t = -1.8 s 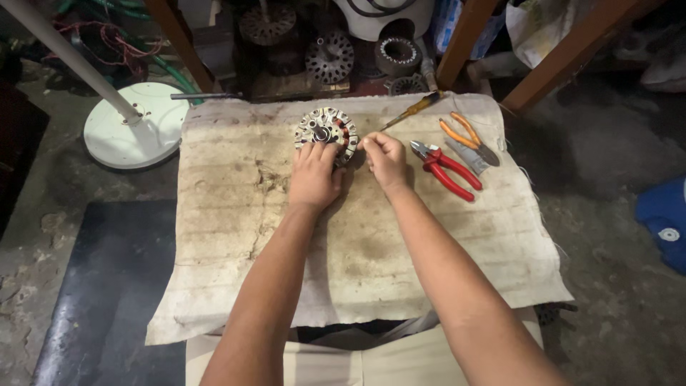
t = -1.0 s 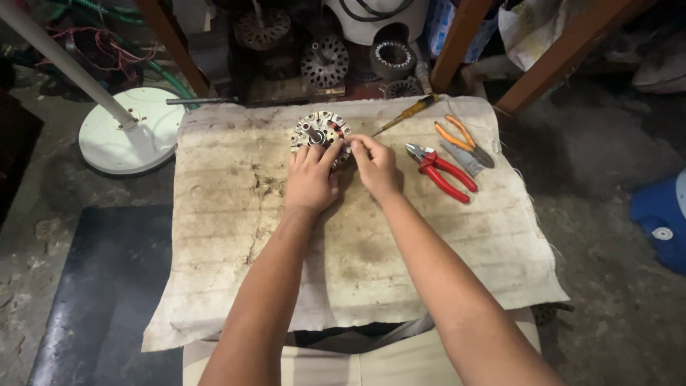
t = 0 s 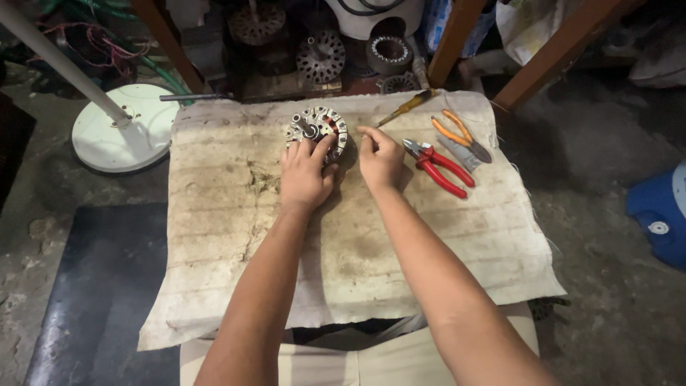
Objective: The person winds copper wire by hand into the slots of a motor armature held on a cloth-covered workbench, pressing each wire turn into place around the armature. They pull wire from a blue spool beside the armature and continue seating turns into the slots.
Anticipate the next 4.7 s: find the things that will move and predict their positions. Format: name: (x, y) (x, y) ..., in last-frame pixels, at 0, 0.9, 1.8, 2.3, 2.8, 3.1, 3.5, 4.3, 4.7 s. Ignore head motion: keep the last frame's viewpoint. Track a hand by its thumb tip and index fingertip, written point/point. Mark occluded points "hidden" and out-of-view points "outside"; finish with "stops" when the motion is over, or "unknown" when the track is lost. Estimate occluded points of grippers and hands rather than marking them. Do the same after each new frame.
thin copper wire: (357, 131) (344, 150) (340, 144) (350, 141) (352, 134) (347, 138) (353, 135) (344, 152) (340, 139)
left hand: (334, 168)/(332, 135) (332, 161)/(327, 135) (332, 172)/(335, 150) (329, 175)/(345, 142) (331, 173)/(342, 141) (332, 174)/(340, 135) (334, 171)/(336, 134) (334, 165)/(330, 133) (331, 171)/(336, 143)
right hand: (366, 137)/(360, 127) (352, 154)/(346, 149) (347, 146)/(341, 142) (353, 141)/(355, 139) (357, 132)/(361, 135) (351, 137)/(354, 138) (355, 134)/(357, 134) (352, 155)/(346, 150) (345, 146)/(339, 138)

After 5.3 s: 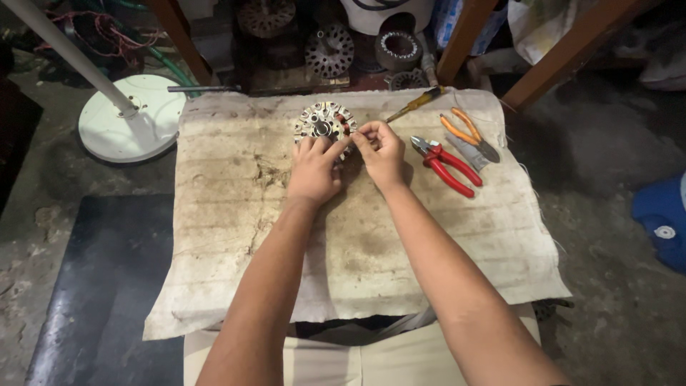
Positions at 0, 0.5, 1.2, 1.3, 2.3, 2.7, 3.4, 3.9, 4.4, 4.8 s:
left hand: (334, 172)/(348, 139) (338, 166)/(342, 130) (336, 168)/(349, 137) (337, 168)/(350, 136) (340, 167)/(336, 129) (341, 157)/(332, 131) (338, 161)/(337, 134) (335, 166)/(339, 140) (336, 167)/(343, 133) (339, 166)/(340, 132)
right hand: (354, 134)/(359, 131) (361, 136)/(362, 135) (362, 133)/(362, 126) (362, 133)/(363, 127) (354, 147)/(354, 135) (360, 146)/(354, 146) (361, 139)/(353, 137) (351, 145)/(346, 141) (359, 138)/(353, 132) (363, 128)/(370, 131)

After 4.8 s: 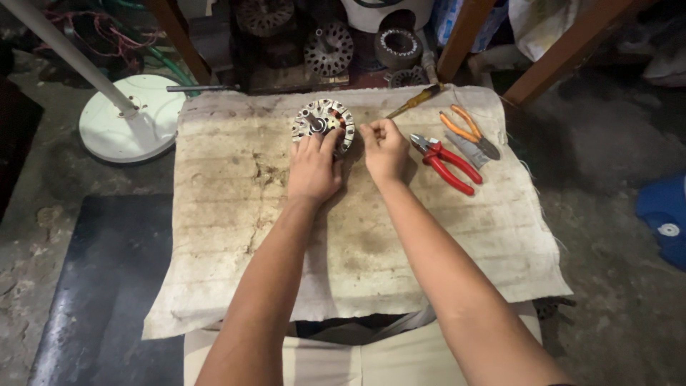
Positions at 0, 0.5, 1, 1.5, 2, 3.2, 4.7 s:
thin copper wire: (359, 127) (359, 131) (358, 137) (354, 147) (345, 146) (359, 127) (350, 142)
left hand: (339, 164)/(339, 131) (338, 166)/(333, 125) (340, 163)/(339, 130) (337, 162)/(335, 133) (334, 165)/(336, 143) (345, 163)/(339, 128) (345, 162)/(350, 143)
right hand: (363, 126)/(370, 129) (359, 134)/(361, 129) (364, 137)/(361, 131) (361, 149)/(352, 146) (351, 149)/(349, 145) (362, 128)/(367, 127) (357, 150)/(350, 138)

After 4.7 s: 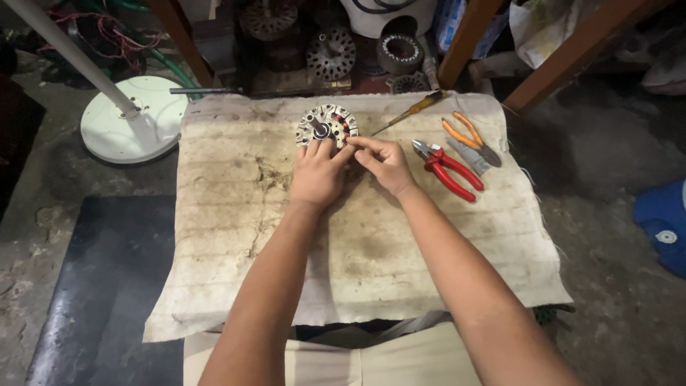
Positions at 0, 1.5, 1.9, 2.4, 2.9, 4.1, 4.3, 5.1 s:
thin copper wire: (352, 146) (361, 141) (353, 150) (356, 144) (355, 140) (364, 134) (358, 136) (353, 151)
left hand: (346, 166)/(352, 147) (346, 167)/(342, 132) (342, 162)/(338, 132) (335, 161)/(328, 138) (312, 192)/(300, 172) (437, 174)/(408, 191) (355, 160)/(311, 181) (337, 151)/(331, 134)
right hand: (358, 154)/(351, 142) (362, 146)/(359, 139) (357, 152)/(352, 147) (363, 146)/(357, 144) (365, 142)/(356, 140) (373, 135)/(364, 135) (370, 136)/(363, 133) (366, 148)/(357, 148)

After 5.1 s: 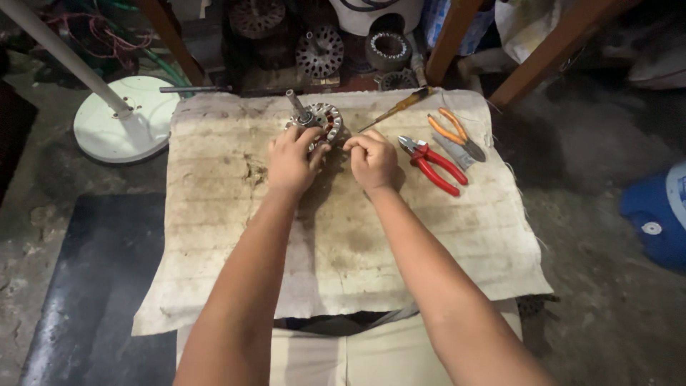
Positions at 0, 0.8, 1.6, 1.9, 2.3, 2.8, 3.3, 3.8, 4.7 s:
left hand: (328, 148)/(322, 131) (326, 157)/(319, 131) (326, 164)/(320, 139) (325, 165)/(320, 139) (326, 161)/(321, 135) (327, 161)/(320, 133) (332, 163)/(328, 134) (328, 165)/(330, 143) (332, 157)/(327, 128)
right hand: (357, 144)/(348, 144) (341, 150)/(342, 143) (341, 159)/(338, 151) (341, 160)/(337, 153) (345, 155)/(341, 151) (341, 156)/(335, 150) (344, 152)/(338, 151) (342, 146)/(337, 138) (353, 140)/(351, 133)

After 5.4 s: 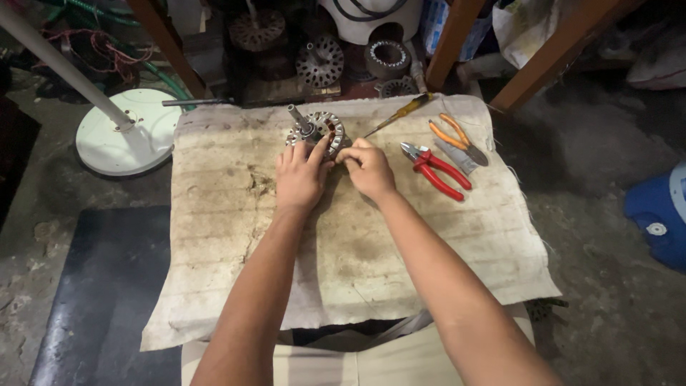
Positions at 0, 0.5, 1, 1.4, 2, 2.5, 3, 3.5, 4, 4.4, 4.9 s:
thin copper wire: (337, 160) (338, 150) (342, 148) (353, 141) (342, 157) (342, 158) (349, 151) (341, 148) (351, 144) (349, 150) (342, 159)
left hand: (332, 164)/(328, 135) (332, 169)/(328, 143) (334, 173)/(336, 146) (336, 173)/(333, 145) (334, 165)/(329, 137) (333, 166)/(328, 146) (331, 170)/(334, 153) (328, 170)/(341, 152) (336, 172)/(328, 139) stops
right hand: (346, 159)/(340, 158) (343, 160)/(334, 151) (346, 153)/(345, 146) (356, 144)/(361, 144) (349, 162)/(344, 154) (352, 157)/(344, 155) (354, 150)/(349, 151) (347, 152)/(340, 147) (352, 145)/(356, 142) (353, 154)/(350, 147) (349, 160)/(344, 158)

